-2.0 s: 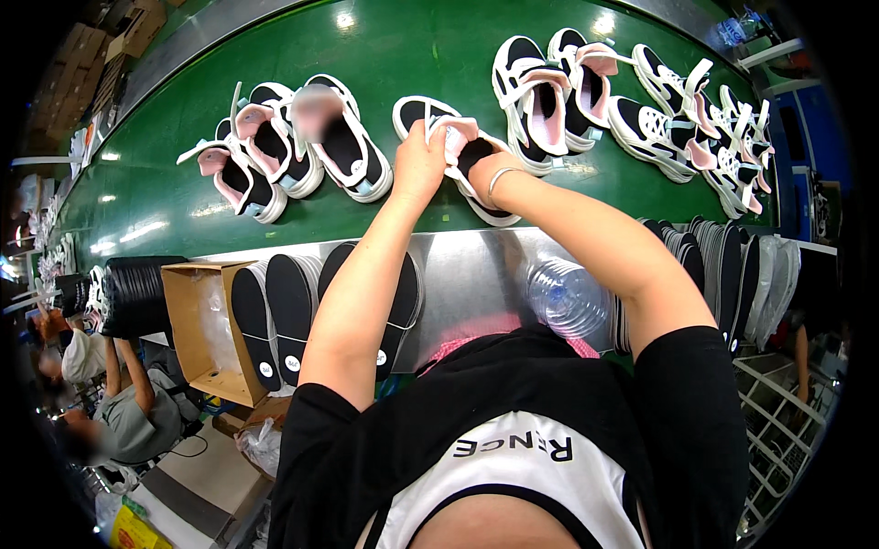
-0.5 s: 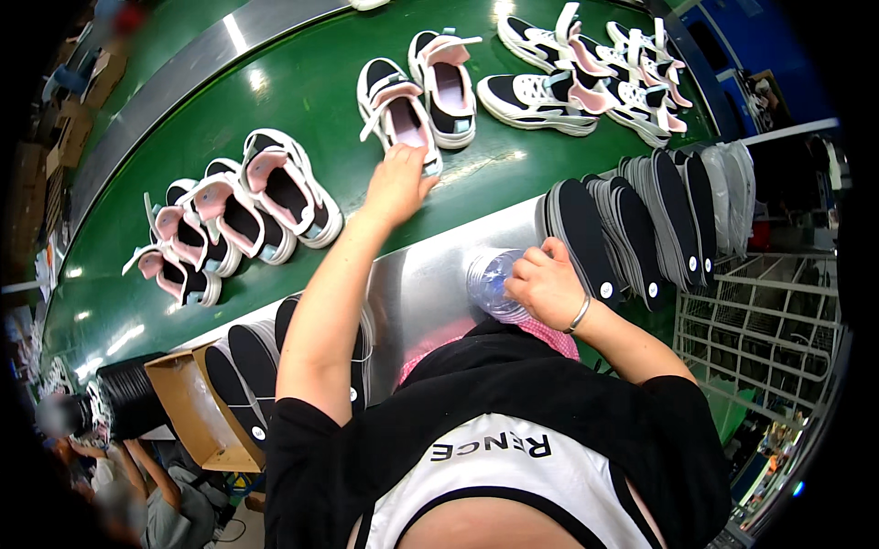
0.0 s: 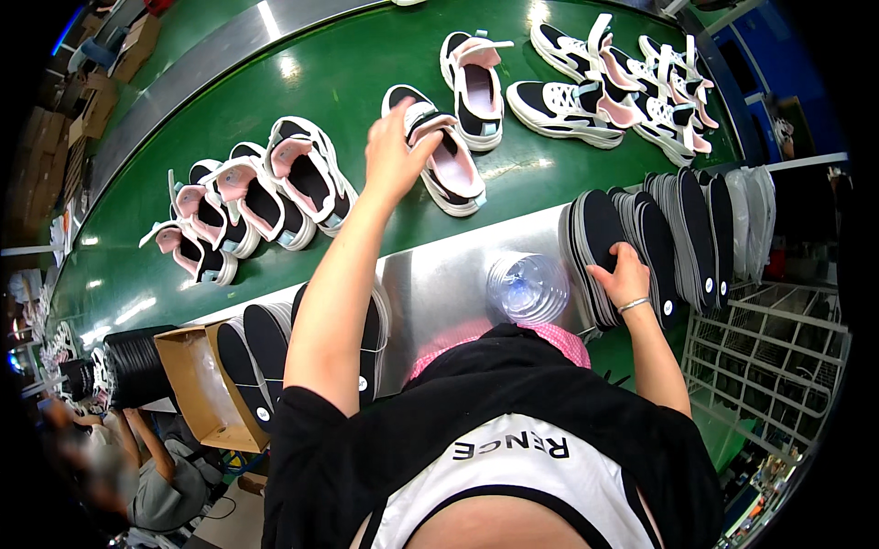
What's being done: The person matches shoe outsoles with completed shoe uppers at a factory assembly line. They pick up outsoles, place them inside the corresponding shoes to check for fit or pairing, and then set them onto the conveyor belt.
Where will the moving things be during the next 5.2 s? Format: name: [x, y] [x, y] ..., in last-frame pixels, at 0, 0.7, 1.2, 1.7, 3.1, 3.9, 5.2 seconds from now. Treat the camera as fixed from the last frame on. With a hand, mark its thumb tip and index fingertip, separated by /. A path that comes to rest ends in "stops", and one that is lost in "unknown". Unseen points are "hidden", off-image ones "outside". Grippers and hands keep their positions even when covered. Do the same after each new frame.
black and white sneaker with pink lining: [434, 151] [423, 166] [423, 164] [418, 166] [429, 164] [409, 161] [367, 149]
black and white sneaker with pink lining: [472, 89] [472, 89] [472, 89] [472, 89] [472, 89] [472, 89] [494, 150]
black insole: [602, 247] [453, 179] [444, 167] [442, 167] [449, 171] [408, 151] [372, 151]
black insole: hidden hidden hidden hidden hidden [639, 215] [658, 222]
left hand: [434, 135]/[404, 105] [401, 131]/[397, 145] [435, 153]/[413, 142] [434, 167]/[431, 141] [422, 149]/[414, 142] [369, 115]/[368, 113] [480, 124]/[460, 114]
right hand: [596, 270]/[616, 253] [488, 214]/[486, 208] [448, 190]/[449, 181] [452, 195]/[452, 191] [450, 198]/[446, 185] [526, 186]/[525, 191] [662, 224]/[658, 234]

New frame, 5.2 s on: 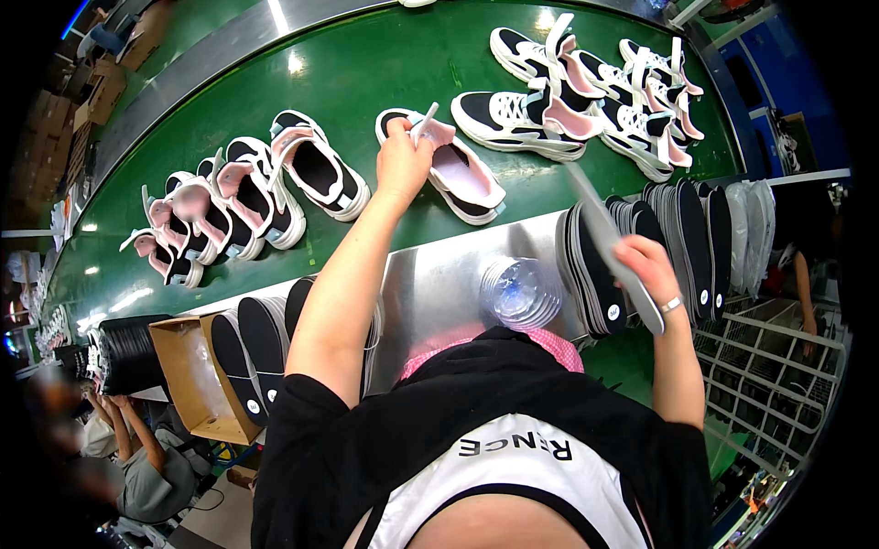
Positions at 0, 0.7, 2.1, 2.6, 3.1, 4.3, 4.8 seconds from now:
black and white sneaker with pink lining: [442, 165] [440, 168] [435, 170] [423, 168] [387, 145] [338, 159] [338, 159]
black and white sneaker with pink lining: [522, 124] [522, 124] [522, 124] [522, 124] [536, 115] [469, 159] [454, 162]
black and white sneaker with pink lining: [544, 63] [544, 63] [544, 63] [544, 63] [557, 62] [515, 118] [515, 118]
black insole: [614, 247] [474, 178] [456, 174] [437, 177] [392, 153] [336, 165] [336, 165]
black insole with white sticker: hidden hidden hidden hidden hidden [614, 250] [502, 178]
left hand: [424, 138]/[407, 128] [427, 137]/[412, 145] [426, 143]/[414, 149] [428, 134]/[427, 125] [380, 110]/[373, 105] [462, 114]/[454, 116] [463, 128]/[450, 129]
right hand: [617, 250]/[614, 260] [505, 212]/[509, 199] [486, 218]/[482, 214] [487, 179]/[476, 165] [569, 101]/[579, 97] [609, 284]/[626, 267] [544, 208]/[545, 205]

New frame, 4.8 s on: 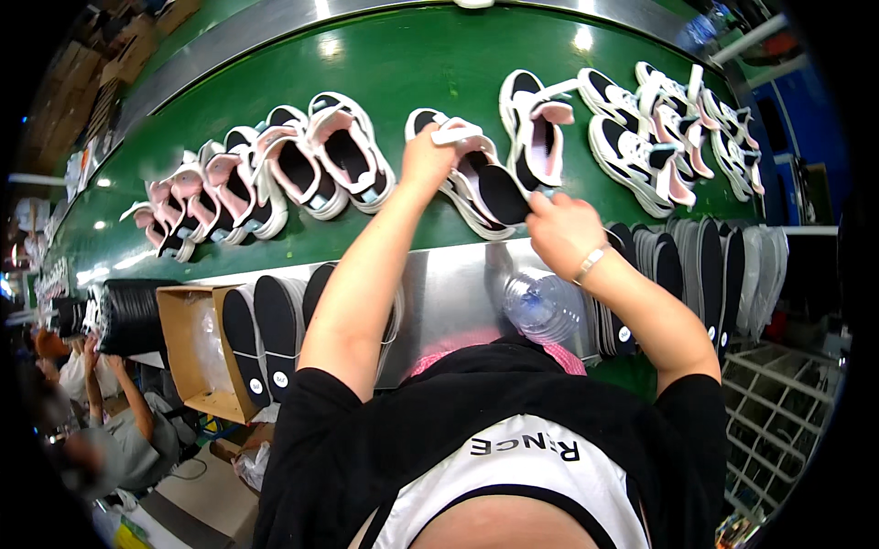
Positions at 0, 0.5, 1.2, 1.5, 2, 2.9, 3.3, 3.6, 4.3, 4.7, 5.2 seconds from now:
black and white sneaker with pink lining: [461, 173] [466, 181] [467, 176] [469, 170] [464, 181] [451, 179] [453, 177] [443, 175] stops
black insole with white sticker: [505, 196] [487, 197] [489, 190] hidden hidden [471, 201] [470, 190] [457, 186] stops
left hand: [474, 140]/[462, 139] [472, 161]/[455, 144] [456, 139]/[468, 147] [462, 146]/[458, 132] [465, 151]/[458, 142] [454, 168]/[444, 161] [451, 159]/[443, 154] [434, 150]/[429, 145] [334, 167]/[333, 160] [306, 153]/[313, 151] [325, 180]/[339, 169]
right hand: [544, 233]/[546, 230] [504, 220]/[514, 194] [498, 199]/[486, 190] [494, 194]/[484, 185] [499, 215]/[494, 202] [457, 162]/[455, 169] [481, 167]/[475, 173] [580, 285]/[569, 283] [599, 304]/[593, 290] [643, 289]/[639, 279] [645, 297]/[642, 289]

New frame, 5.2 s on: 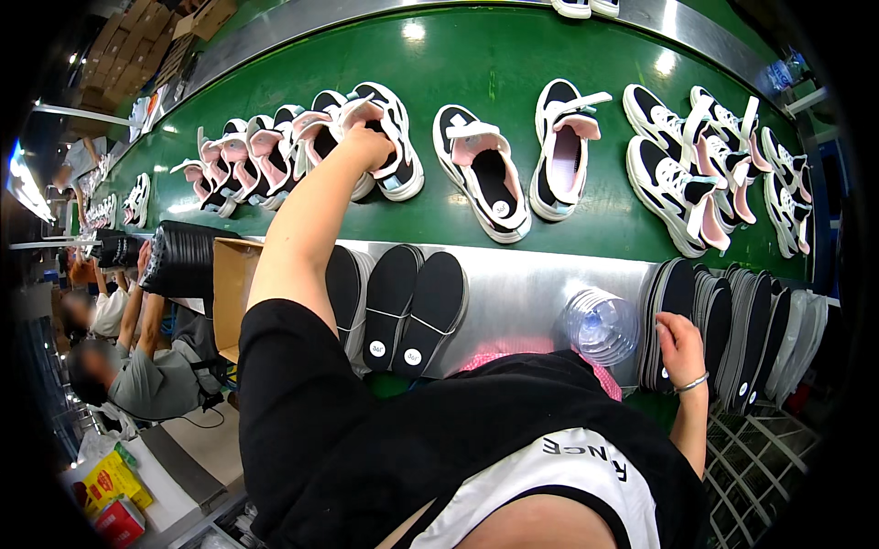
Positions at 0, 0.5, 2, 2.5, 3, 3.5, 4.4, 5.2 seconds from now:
black and white sneaker with pink lining: [562, 148] [562, 148] [596, 182] [601, 185] [598, 183] [595, 184] [599, 183] [591, 182]
black insole with white sticker: [714, 329] [714, 329] [734, 329] [618, 192] [622, 195] [612, 189] [617, 195] [597, 182]
left hand: [372, 162]/[387, 153] [357, 155]/[368, 149] [593, 146]/[582, 144] [599, 150]/[586, 148] [595, 152]/[583, 151] [597, 157]/[585, 153] [593, 153]/[581, 150] [573, 124]/[571, 117]
right hand: [663, 327]/[662, 318] [671, 331]/[670, 322] [723, 352]/[734, 349] [615, 208]/[618, 201] [633, 225]/[637, 223] [610, 215]/[609, 213] [621, 250]/[623, 240] [660, 197]/[652, 202]

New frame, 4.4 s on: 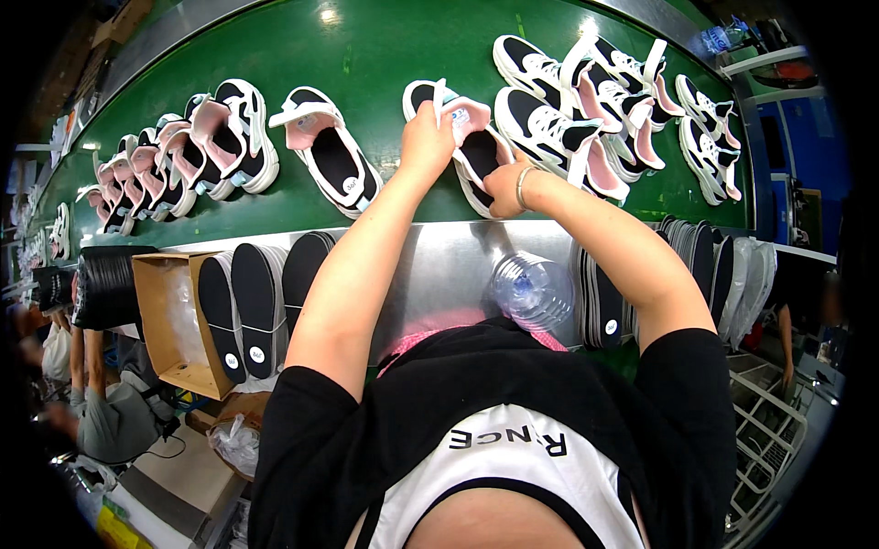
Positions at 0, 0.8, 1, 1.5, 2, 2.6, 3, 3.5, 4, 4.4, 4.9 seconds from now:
black and white sneaker with pink lining: [460, 145] [444, 145] [417, 130] [445, 144] [387, 99] [365, 87] stops
black and white sneaker with pink lining: [554, 143] [554, 143] [554, 143] [554, 143] [554, 143] [552, 149] [531, 174] [539, 170] [542, 164] [531, 242] [513, 241]
black and white sneaker with pink lining: [545, 80] [545, 80] [545, 80] [545, 80] [545, 80] [548, 83] [558, 109] [578, 124] [584, 125] [584, 209] [630, 255]
clear plastic water bottle: [532, 290] [532, 290] [532, 290] [532, 290] [532, 290] [532, 290] [532, 290] [547, 282] [463, 210] [252, 327] [312, 336]
black insole with white sticker: [481, 155] [446, 144] [429, 146] [454, 162] [413, 125] [366, 86] [365, 88] [365, 88] [365, 88] hidden hidden
left hand: [451, 115]/[440, 114] [420, 88]/[421, 81] [416, 84]/[414, 82] [420, 100]/[423, 97] [420, 118]/[408, 78] [377, 136]/[383, 107] [543, 178]/[503, 127] [544, 315]/[557, 294] [461, 305]/[451, 300] [268, 342]/[248, 340] [516, 276]/[483, 247]
right hand: [498, 214]/[503, 203] [525, 149]/[518, 157] [528, 169]/[513, 175] [447, 113]/[441, 120] [574, 292]/[572, 278] [582, 145]/[582, 132] [552, 180]/[561, 160] [562, 167]/[568, 175] [573, 171]/[578, 168] [562, 256]/[579, 258] [620, 281]/[639, 271]

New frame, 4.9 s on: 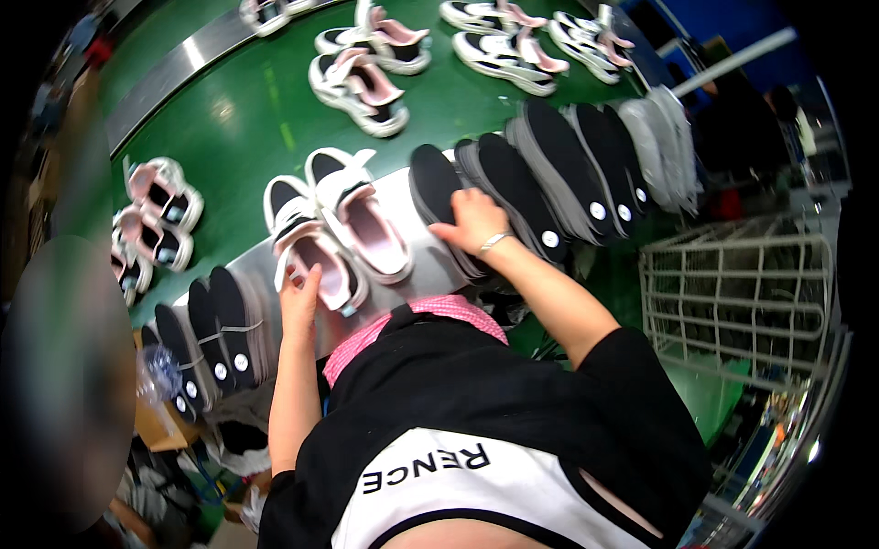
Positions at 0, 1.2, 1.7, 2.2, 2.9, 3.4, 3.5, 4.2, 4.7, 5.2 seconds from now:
black and white sneaker with pink lining: [313, 244] [341, 228] [337, 230] [354, 229] [362, 227] [371, 229] [366, 228] [355, 227] stops
black insole with white sticker: [442, 199] [353, 251] [353, 229] [368, 223] [380, 238] [379, 247] [376, 242] [371, 239] [363, 235] [363, 235]
left hand: [315, 272]/[292, 261] [324, 203]/[321, 204] [327, 226]/[321, 212] [334, 232]/[323, 210] [345, 226]/[333, 207] [338, 203]/[350, 210] [330, 198]/[345, 202] [322, 218]/[302, 191] [203, 238]/[198, 228] [142, 226]/[117, 220]
right hand: [441, 226]/[462, 204] [367, 290]/[383, 268] [350, 263]/[355, 258] [371, 266]/[370, 257] [388, 285]/[393, 269] [353, 214]/[348, 205] [347, 215]/[349, 210] [380, 202]/[377, 201] [508, 216]/[499, 206] [583, 191]/[581, 184]

